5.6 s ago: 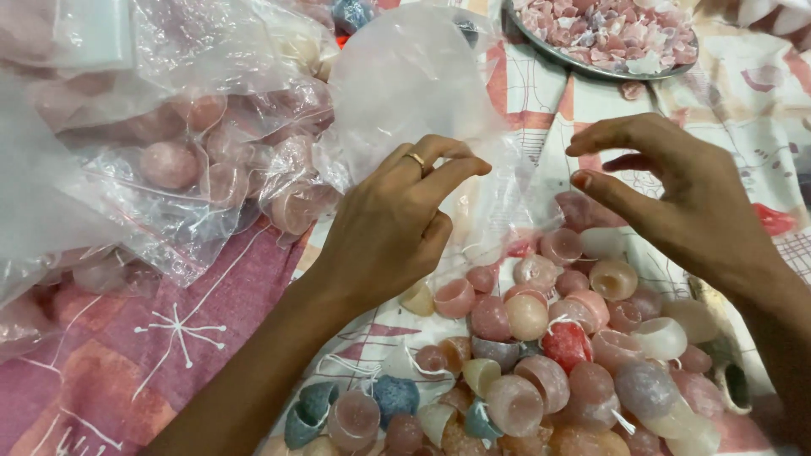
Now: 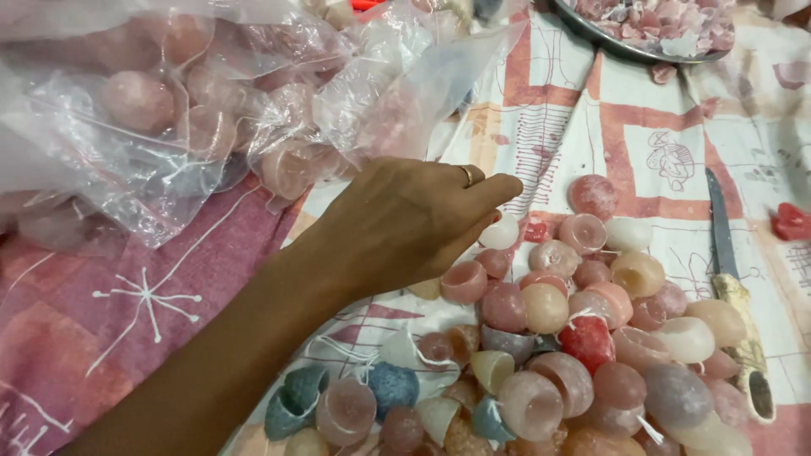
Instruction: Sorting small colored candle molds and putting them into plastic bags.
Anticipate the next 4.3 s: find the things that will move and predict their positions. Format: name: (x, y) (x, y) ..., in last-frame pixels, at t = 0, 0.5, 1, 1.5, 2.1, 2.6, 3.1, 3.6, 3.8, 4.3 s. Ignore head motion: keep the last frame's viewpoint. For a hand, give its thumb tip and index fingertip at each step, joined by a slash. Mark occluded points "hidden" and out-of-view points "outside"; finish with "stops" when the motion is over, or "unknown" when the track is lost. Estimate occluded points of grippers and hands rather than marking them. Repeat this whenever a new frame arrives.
clear plastic bag: hidden hidden (650, 277) (590, 268) (525, 234) (513, 232) (493, 243) (513, 246) (534, 282) (504, 223)
left hand: (483, 206)/(506, 188) (496, 224)/(508, 203) (563, 236)/(544, 238) (490, 199)/(490, 200) (443, 137)/(430, 125) (569, 276)/(557, 110) (521, 241)/(571, 166) (597, 291)/(542, 225) (620, 303)/(543, 258) (605, 231)/(589, 219)

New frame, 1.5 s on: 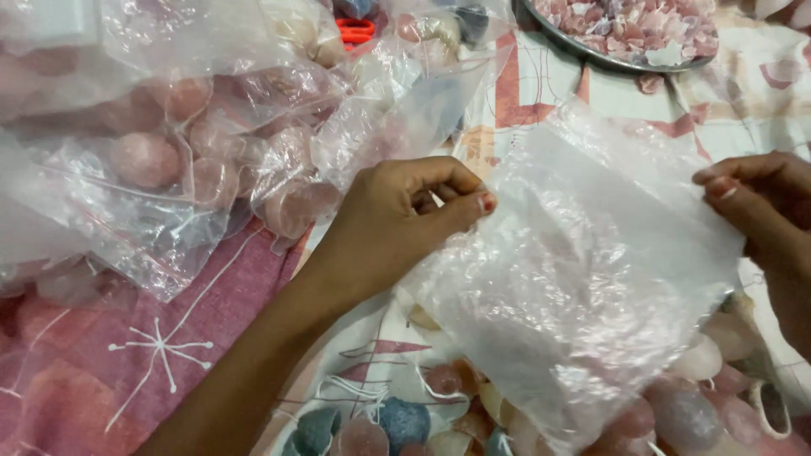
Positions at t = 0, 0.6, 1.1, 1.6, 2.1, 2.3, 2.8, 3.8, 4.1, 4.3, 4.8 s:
clear plastic bag: (583, 272) (519, 243) (509, 241) (491, 253) (506, 256) (530, 288) (496, 235) (458, 136) (462, 130) (471, 141) (547, 149)
left hand: (482, 213)/(483, 214) (436, 160)/(424, 150) (555, 282)/(533, 134) (513, 251)/(552, 181) (582, 294)/(530, 236) (604, 304)/(534, 266) (583, 239)/(567, 229) (534, 227)/(541, 218) (494, 201)/(508, 196) (504, 216)/(520, 189) (607, 347)/(633, 326)
right hand: (709, 199)/(697, 196) (669, 236)/(664, 238) (644, 240)/(651, 238) (635, 255)/(637, 249) (642, 241)/(624, 252) (629, 271)/(627, 269) (642, 251)/(656, 228) (570, 230)/(579, 169) (604, 208)/(621, 177) (586, 216)/(633, 173) (558, 324)/(546, 277)

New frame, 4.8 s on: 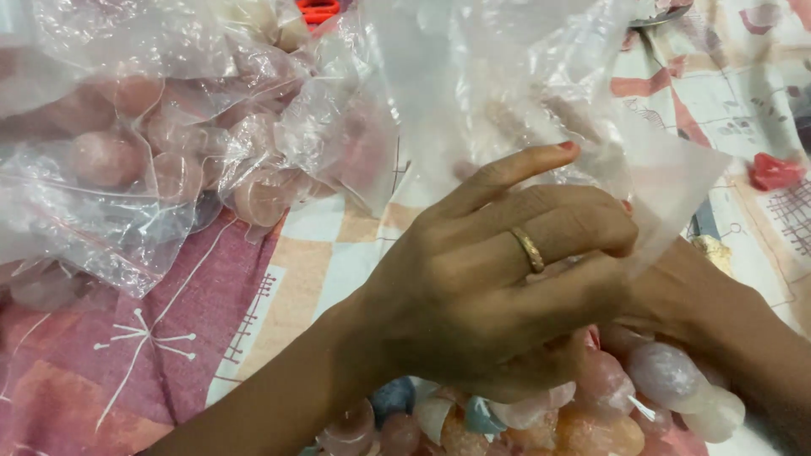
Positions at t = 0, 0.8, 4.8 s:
clear plastic bag: (520, 108) (521, 157) hidden
left hand: (580, 310)/(603, 286) (498, 160)/(448, 30) (451, 132)/(457, 126)
right hand: (542, 289)/(529, 243) (505, 323)/(470, 226) unknown

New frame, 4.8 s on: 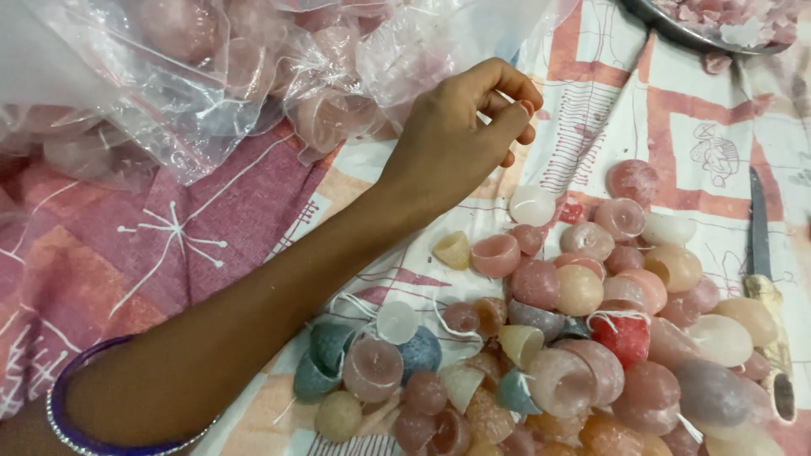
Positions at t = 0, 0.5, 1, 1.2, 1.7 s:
clear plastic bag: hidden hidden hidden (553, 98) (484, 1)
left hand: (526, 109)/(531, 106) (543, 119)/(545, 119) (550, 73)/(568, 88) (496, 60)/(514, 71) outside

